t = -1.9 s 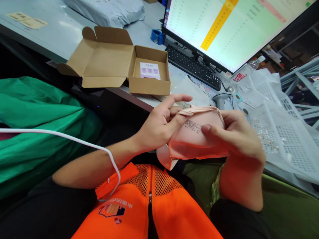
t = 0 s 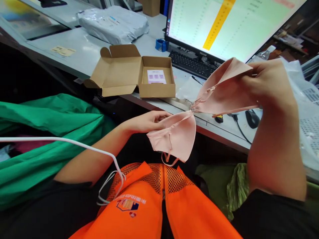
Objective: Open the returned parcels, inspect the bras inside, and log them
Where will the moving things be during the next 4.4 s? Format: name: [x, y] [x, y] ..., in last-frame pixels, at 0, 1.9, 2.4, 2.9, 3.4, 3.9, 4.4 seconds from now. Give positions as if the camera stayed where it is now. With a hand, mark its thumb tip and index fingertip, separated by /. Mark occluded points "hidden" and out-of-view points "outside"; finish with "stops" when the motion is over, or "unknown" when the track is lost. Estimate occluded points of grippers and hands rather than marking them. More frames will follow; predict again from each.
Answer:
pink bra with hang tag: [195, 108] [211, 100] [211, 99] [234, 86] [196, 87] [169, 127] [173, 135]
left hand: [170, 129]/[177, 122] [185, 152]/[162, 141] [190, 150]/[163, 140] [167, 136]/[169, 117] [190, 115]/[189, 102] [157, 112]/[170, 123] [172, 131]/[167, 133]

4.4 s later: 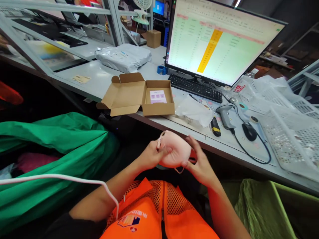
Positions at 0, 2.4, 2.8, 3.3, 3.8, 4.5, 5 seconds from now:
pink bra with hang tag: [174, 149] [223, 104] [224, 107] [224, 98] [218, 98] [229, 99] [209, 109]
frosted plastic zip bag: [194, 112] [214, 98] [212, 92] [204, 116] [202, 123] [209, 125] [213, 110]
left hand: [173, 145]/[169, 147] [205, 113]/[208, 116] [212, 113]/[214, 118] [209, 108]/[212, 111] [206, 117]/[218, 89] [210, 116]/[224, 98] [199, 120]/[202, 115]
right hand: [184, 158]/[191, 136] [220, 109]/[224, 112] [219, 108]/[223, 105] [222, 114]/[219, 102] [212, 115]/[210, 103] [222, 99]/[222, 94] [229, 99]/[223, 100]

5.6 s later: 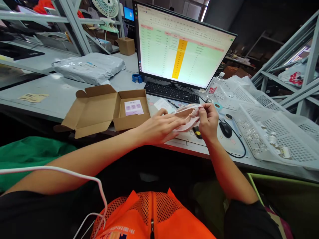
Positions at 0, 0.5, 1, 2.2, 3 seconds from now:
pink bra with hang tag: [187, 116] [185, 129] [176, 131] [146, 189] [157, 161]
frosted plastic zip bag: [187, 119] [186, 132] [176, 123] [145, 185] [157, 153]
left hand: [178, 133]/[185, 124] [181, 148]/[173, 120] [168, 127]/[168, 120] [155, 157]/[156, 160] [130, 139]/[131, 145]
right hand: [201, 109]/[200, 110] [201, 108]/[201, 111] [185, 127]/[185, 123] [158, 158]/[154, 161] [186, 132]/[184, 135]

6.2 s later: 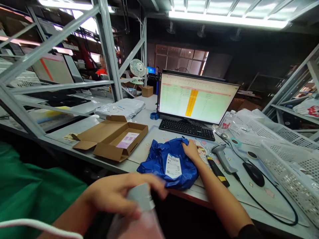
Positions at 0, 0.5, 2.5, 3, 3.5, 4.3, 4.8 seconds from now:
pink bra with hang tag: [140, 227] hidden [170, 229] outside outside outside [162, 230]
frosted plastic zip bag: [138, 218] [183, 204] [171, 223] [173, 238] outside outside [165, 216]
blue plastic mailer bag: [169, 163] [172, 162] [152, 164] stops
left hand: [155, 210]/[156, 204] [170, 203]/[174, 204] [155, 219]/[160, 219] outside/[166, 234] [161, 234]/[165, 230] [157, 232]/[157, 227] [155, 217]/[154, 215]
right hand: [183, 142]/[183, 142] [174, 165]/[167, 156] unknown

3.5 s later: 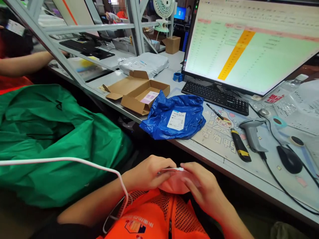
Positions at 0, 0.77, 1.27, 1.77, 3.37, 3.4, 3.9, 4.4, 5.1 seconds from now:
pink bra with hang tag: [175, 183] [170, 180] [174, 172] [179, 164] [208, 114] [202, 117] [198, 122] [214, 110] [221, 103]
frosted plastic zip bag: [175, 181] [173, 177] [178, 163] [183, 161] [155, 183] [154, 181] [147, 87] [139, 101] [139, 101]
left hand: [173, 174]/[177, 173] [170, 172]/[170, 169] [169, 162]/[168, 161] [166, 150]/[165, 151] [158, 166]/[162, 156] [157, 165]/[161, 155] [144, 72]/[135, 74] [168, 111]/[169, 108] [195, 91]/[194, 93]

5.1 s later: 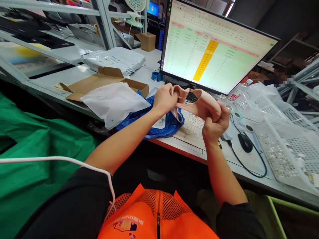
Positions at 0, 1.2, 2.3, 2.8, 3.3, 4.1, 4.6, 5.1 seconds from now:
pink bra with hang tag: [197, 103] [192, 136] [193, 137] [191, 136] [226, 103] [230, 96] [195, 118] [188, 131]
left hand: [174, 92]/[174, 94] [175, 125]/[179, 110] [189, 128]/[192, 126] [194, 136]/[193, 137] [176, 160]/[181, 162] [200, 129]/[204, 120] [195, 117]/[191, 119] [194, 117]/[195, 119]
right hand: [208, 112]/[215, 102] [203, 140]/[202, 141] [196, 138]/[200, 140] [199, 119]/[199, 123] [245, 92]/[244, 97] [250, 91]/[238, 89] [198, 126]/[198, 114] [211, 126]/[211, 126]

